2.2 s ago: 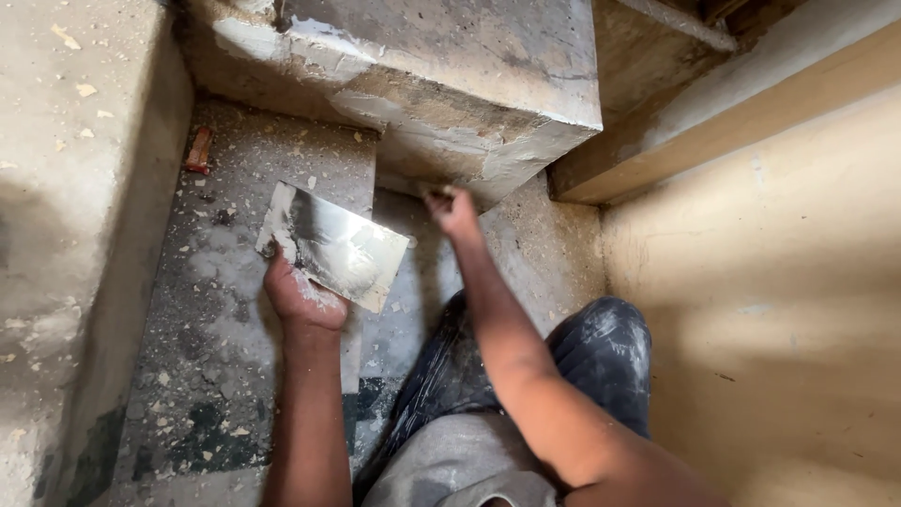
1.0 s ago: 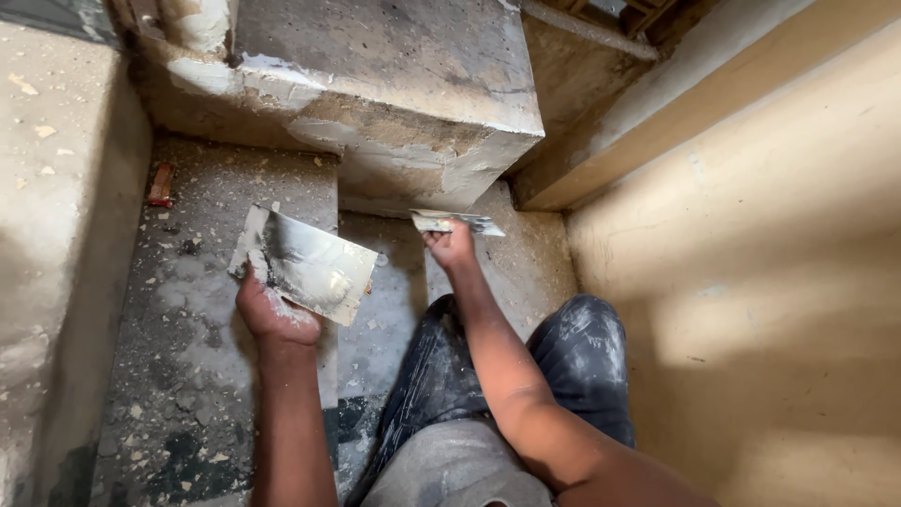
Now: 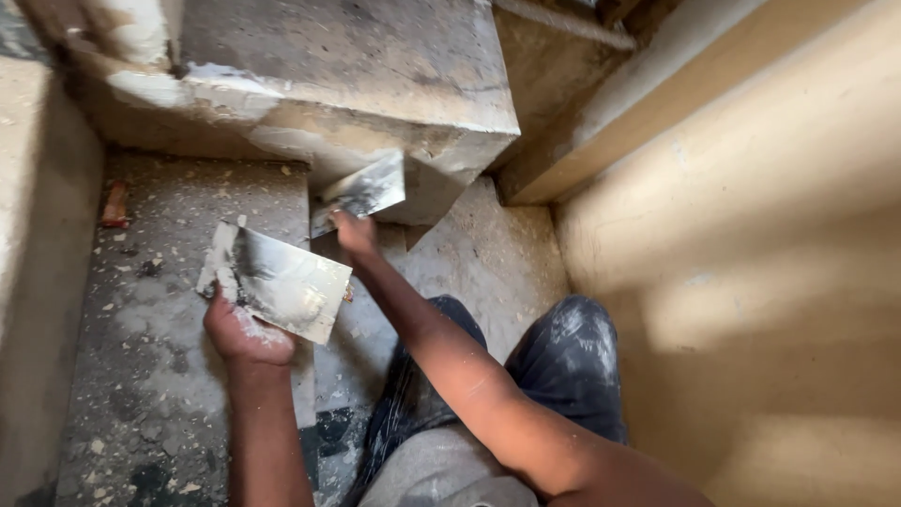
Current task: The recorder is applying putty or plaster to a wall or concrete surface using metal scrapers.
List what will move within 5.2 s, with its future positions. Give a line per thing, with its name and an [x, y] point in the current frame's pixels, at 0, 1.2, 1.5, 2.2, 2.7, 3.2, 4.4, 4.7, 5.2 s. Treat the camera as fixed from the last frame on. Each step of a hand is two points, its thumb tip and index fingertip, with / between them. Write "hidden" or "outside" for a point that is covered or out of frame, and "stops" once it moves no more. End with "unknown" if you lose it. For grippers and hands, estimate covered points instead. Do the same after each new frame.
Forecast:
rectangular metal scraper with putty: [276, 280] [302, 289] [302, 285] [300, 280] [322, 286] [289, 275] [249, 290] [253, 288] [264, 287]
thin rectangular metal scraper: [360, 193] [438, 216] [478, 170] [435, 183] [375, 277] [413, 230] [425, 198] [462, 172] [418, 230]
left hand: [219, 274]/[244, 242] [248, 270]/[280, 245] [248, 266]/[281, 245] [247, 261]/[278, 238] [279, 261]/[308, 246] [252, 261]/[274, 239] [179, 283]/[214, 239] [185, 279]/[219, 233] [197, 281]/[230, 240]
right hand: [344, 213]/[339, 213] [430, 210]/[426, 209] [476, 166]/[469, 166] [420, 182]/[412, 178] [357, 280]/[340, 258] [405, 249]/[404, 249] [423, 201]/[402, 184] [450, 187]/[446, 160] [419, 242]/[403, 219]

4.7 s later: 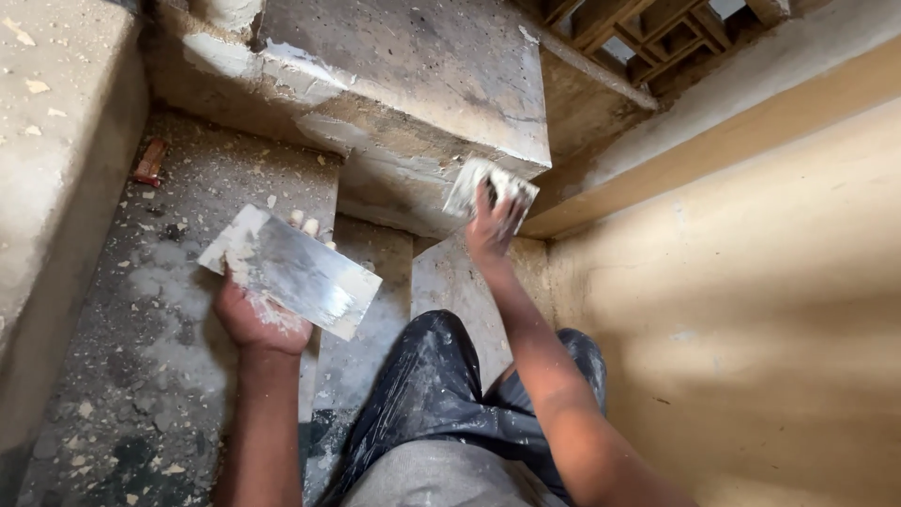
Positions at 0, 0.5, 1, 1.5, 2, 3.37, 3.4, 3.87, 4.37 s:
rectangular metal scraper with putty: [290, 272] [297, 273] [307, 279] [297, 276] [303, 280] [367, 279] [374, 279] [318, 279] [287, 267]
thin rectangular metal scraper: [490, 194] [440, 243] [429, 221] [419, 201] [497, 183] [426, 261] [431, 257] [480, 259] [433, 241]
left hand: [229, 252]/[267, 213] [237, 256]/[273, 222] [244, 257]/[279, 231] [232, 255]/[266, 221] [237, 264]/[272, 232] [377, 287]/[381, 249] [377, 290]/[382, 257] [255, 266]/[282, 244] [241, 253]/[269, 226]
right hand: [475, 207]/[478, 181] [439, 254]/[427, 230] [426, 213]/[445, 217] [417, 197]/[430, 203] [505, 185]/[492, 178] [437, 278]/[429, 260] [441, 271]/[431, 253] [480, 253]/[458, 241] [413, 264]/[407, 252]

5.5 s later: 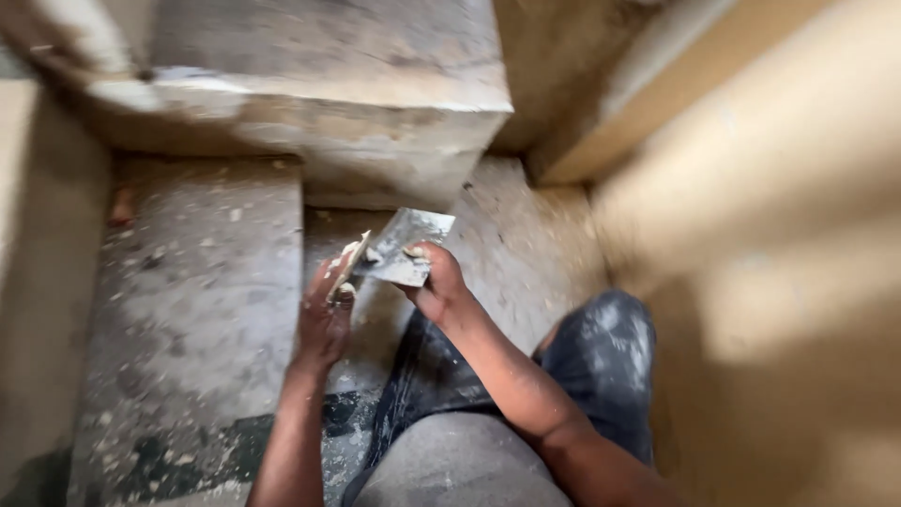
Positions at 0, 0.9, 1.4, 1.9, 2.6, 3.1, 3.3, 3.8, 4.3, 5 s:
rectangular metal scraper with putty: [349, 268] [268, 273] [268, 277] [306, 272] [372, 219] [335, 290] [377, 289] [333, 300] [271, 297] [308, 300]
thin rectangular metal scraper: [405, 246] [442, 224] [460, 235] [464, 207] [451, 277] [481, 226] [481, 252] [402, 310] [404, 295] outside
left hand: [352, 286]/[351, 255] [229, 274]/[222, 271] [230, 276]/[234, 275] [282, 248]/[291, 242] [483, 266]/[499, 270] [402, 256]/[427, 255] [324, 260]/[357, 249] [290, 265]/[330, 248] [187, 269]/[245, 233] [234, 285]/[285, 251]
right hand: [413, 246]/[397, 242] [447, 218]/[441, 218] [450, 223]/[440, 216] [462, 201]/[449, 192] [460, 279]/[431, 279] [473, 283]/[458, 265] [476, 242]/[476, 231] [377, 298]/[386, 247] [404, 293]/[393, 250] outside

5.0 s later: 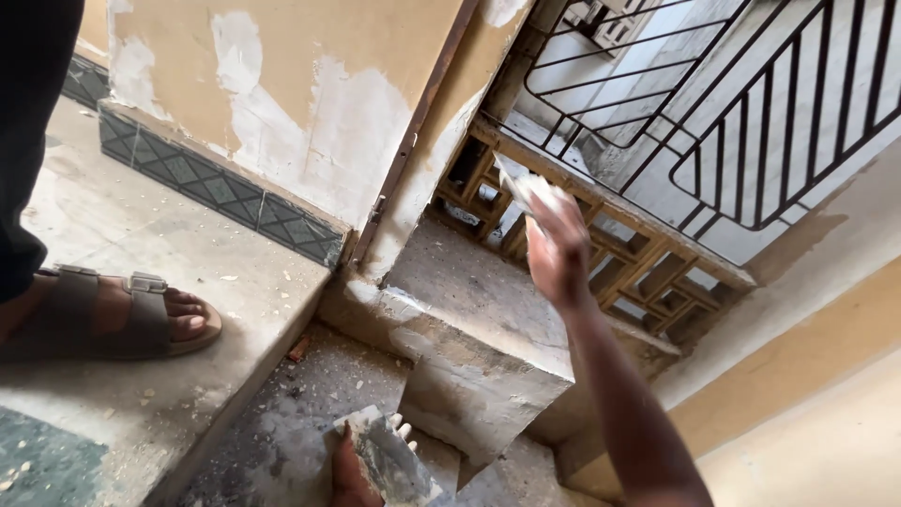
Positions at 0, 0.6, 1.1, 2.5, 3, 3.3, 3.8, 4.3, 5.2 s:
rectangular metal scraper with putty: [387, 459] [380, 450] [384, 463] [379, 446] [384, 452] [393, 440] [399, 443] [395, 440] [390, 440]
thin rectangular metal scraper: [527, 190] [451, 198] [478, 175] [385, 403] [515, 339] [560, 164] [500, 133] [505, 175] [460, 174]
left hand: [348, 423]/[388, 414] [338, 421]/[374, 409] [342, 427]/[381, 415] [347, 420]/[379, 408] [354, 424]/[381, 417] [359, 414]/[389, 413] [367, 417]/[397, 407] [359, 415]/[390, 405] [356, 415]/[386, 403]
right hand: [530, 220]/[525, 195] [445, 207]/[405, 192] [470, 184]/[434, 150] [392, 421]/[379, 415] [527, 325]/[532, 313] [550, 172]/[558, 162] [511, 156]/[481, 124] [511, 195]/[502, 174] [462, 194]/[447, 181]

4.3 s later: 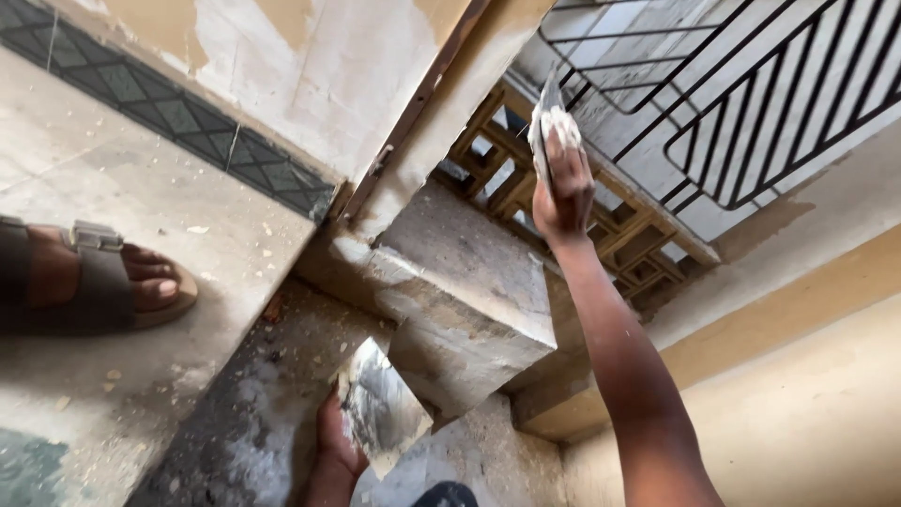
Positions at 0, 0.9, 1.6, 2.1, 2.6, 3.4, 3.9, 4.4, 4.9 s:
rectangular metal scraper with putty: [380, 407] [376, 408] [375, 415] [361, 385] [393, 376] [381, 396] [380, 398] [385, 403] [387, 404]
thin rectangular metal scraper: [549, 130] [490, 119] [409, 413] [498, 402] [437, 373] [407, 244] [400, 237] stops
left hand: [342, 380]/[375, 370] [339, 381]/[372, 369] [341, 384]/[380, 370] [317, 371]/[341, 357] [399, 390]/[405, 361] [366, 377]/[385, 382] stops
right hand: [550, 154]/[548, 128] [486, 144]/[474, 126] [419, 417]/[404, 394] [502, 406]/[514, 400] [444, 375]/[438, 374] [413, 245]/[408, 245] [406, 236]/[405, 233] stops

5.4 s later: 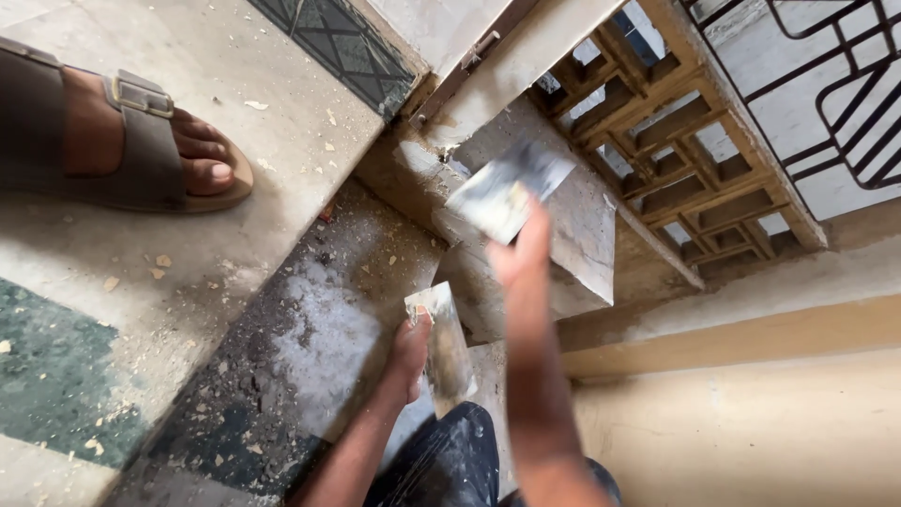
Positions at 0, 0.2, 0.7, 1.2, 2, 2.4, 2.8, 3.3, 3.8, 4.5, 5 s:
rectangular metal scraper with putty: [443, 346] [439, 360] [445, 362] [444, 360] [446, 360] [449, 359] [449, 341] [433, 329] [438, 333] [433, 321] [418, 319]
thin rectangular metal scraper: [510, 190] [468, 221] [431, 200] [443, 189] [445, 202] [476, 179] [452, 226] [492, 326] [477, 184] [534, 266] [475, 353]
left hand: [424, 309]/[441, 315] [427, 314]/[442, 318] [434, 320]/[449, 324] [433, 319]/[446, 323] [434, 314]/[447, 319] [438, 315]/[451, 324] [425, 299]/[450, 306] [412, 292]/[445, 298] [411, 291]/[446, 295] [407, 282]/[437, 283] [394, 284]/[410, 280]
right hand: [523, 188]/[506, 181] [449, 241]/[480, 207] [434, 225]/[420, 189] [444, 211]/[421, 184] [440, 225]/[426, 190] [485, 211]/[463, 168] [479, 271]/[454, 221] [513, 356]/[492, 334] [496, 187]/[487, 177] [530, 278]/[536, 256] [508, 357]/[484, 345]

